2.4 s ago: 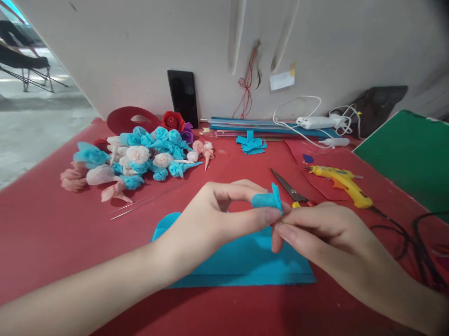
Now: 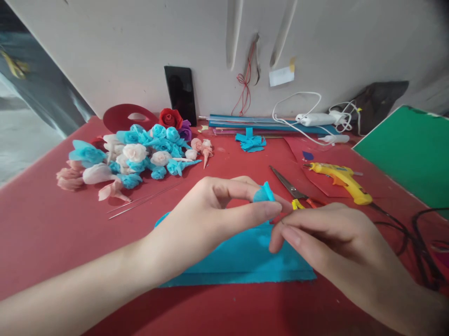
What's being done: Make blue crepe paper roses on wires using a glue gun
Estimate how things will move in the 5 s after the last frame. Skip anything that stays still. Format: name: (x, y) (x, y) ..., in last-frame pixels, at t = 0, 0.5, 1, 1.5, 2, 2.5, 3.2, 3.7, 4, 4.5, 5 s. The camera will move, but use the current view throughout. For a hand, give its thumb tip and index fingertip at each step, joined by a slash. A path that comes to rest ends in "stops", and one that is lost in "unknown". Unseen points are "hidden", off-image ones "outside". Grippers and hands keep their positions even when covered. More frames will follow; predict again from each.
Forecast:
blue crepe paper bud on wire: (266, 195) (269, 197) (266, 198) (266, 203) (269, 197) (279, 195) (305, 217) (277, 167) (267, 169) (266, 170) (268, 174)
left hand: (284, 206)/(291, 227) (284, 207)/(301, 232) (290, 210)/(303, 239) (276, 208)/(297, 218) (282, 205)/(274, 224) (287, 202)/(292, 224) (303, 235)/(314, 241) (272, 187)/(273, 193) (266, 182)/(267, 191) (268, 181)/(271, 185) (270, 187)/(273, 190)
right hand: (278, 226)/(277, 260) (276, 227)/(272, 259) (281, 221)/(277, 255) (285, 225)/(284, 255) (284, 224)/(283, 258) (271, 225)/(304, 262) (266, 239)/(276, 283) (271, 221)/(261, 238) (268, 205)/(267, 213) (287, 173)/(273, 186) (283, 173)/(274, 175)

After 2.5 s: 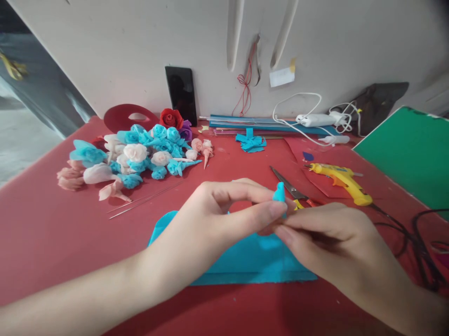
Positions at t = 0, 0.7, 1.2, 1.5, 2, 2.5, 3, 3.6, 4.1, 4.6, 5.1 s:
blue crepe paper bud on wire: (280, 195) (305, 218) (278, 168) (268, 170) (266, 171) (269, 174) (270, 176) (270, 176) (270, 175) (260, 166) (239, 150)
left hand: (287, 203)/(292, 224) (304, 236)/(315, 242) (273, 188)/(273, 194) (266, 182)/(268, 191) (269, 182)/(271, 186) (270, 187)/(274, 191) (268, 188)/(272, 193) (268, 186)/(272, 191) (268, 187)/(270, 191) (262, 176)/(259, 180) (242, 161)/(239, 168)
right hand: (271, 226)/(305, 262) (267, 239)/(276, 283) (272, 221)/(261, 239) (269, 205)/(267, 213) (287, 173)/(273, 187) (283, 174)/(275, 176) (287, 176)/(276, 171) (277, 205)/(274, 173) (283, 174)/(275, 165) (271, 152)/(269, 152) (257, 136)/(251, 140)

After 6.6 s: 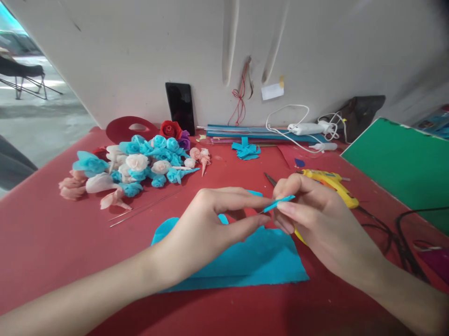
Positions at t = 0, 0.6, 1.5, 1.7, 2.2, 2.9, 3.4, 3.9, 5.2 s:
blue crepe paper bud on wire: (279, 203) (281, 198) (283, 203) (285, 204) (287, 206) (292, 209) (284, 198) (283, 194) (249, 195)
left hand: (263, 219)/(289, 216) (262, 212)/(286, 198) (256, 219)/(289, 210) (253, 221)/(282, 212) (250, 227)/(274, 211) (263, 224)/(298, 220) (264, 217)/(292, 205) (263, 213)/(287, 205) (244, 200)/(251, 206)
right hand: (276, 204)/(283, 208) (277, 198)/(281, 199) (278, 201)/(279, 197) (279, 203)/(281, 199) (282, 203)/(282, 204) (291, 209)/(278, 199) (287, 190)/(284, 199) (286, 197)/(302, 213) (266, 170)/(266, 169)

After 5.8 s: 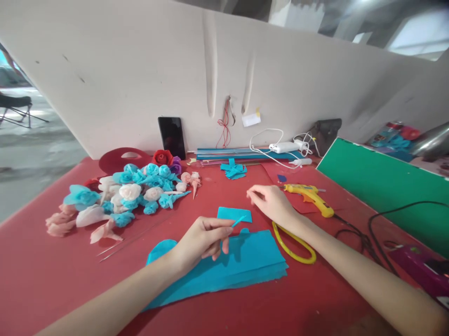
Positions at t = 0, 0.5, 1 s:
blue crepe paper bud on wire: (239, 221) (235, 226) (244, 229)
left hand: (236, 229)/(240, 232) (235, 232)/(240, 236) (242, 237)/(248, 235)

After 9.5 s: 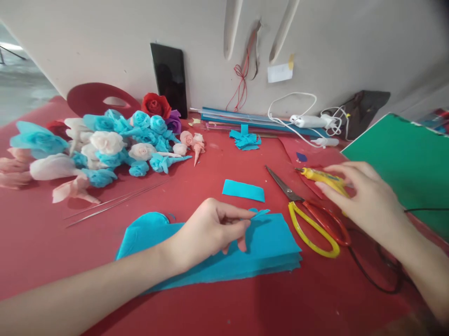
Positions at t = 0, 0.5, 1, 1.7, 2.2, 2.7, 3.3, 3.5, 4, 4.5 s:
blue crepe paper bud on wire: (260, 215) (261, 216) (266, 221) (270, 229) (270, 228) (266, 230) (265, 231) (265, 231) (264, 230) (270, 227)
left hand: (251, 225)/(261, 218) (250, 227)/(268, 215) (251, 231)/(271, 220) (254, 236)/(277, 233) (254, 236)/(274, 233) stops
right hand: (317, 184)/(322, 177) (263, 219)/(261, 216) (265, 224)/(265, 224) (274, 225)/(269, 232) (274, 222)/(271, 228) (280, 229)/(273, 234) (274, 239)/(264, 228) (278, 241)/(268, 231) (275, 240)/(265, 232) (281, 236)/(283, 236)

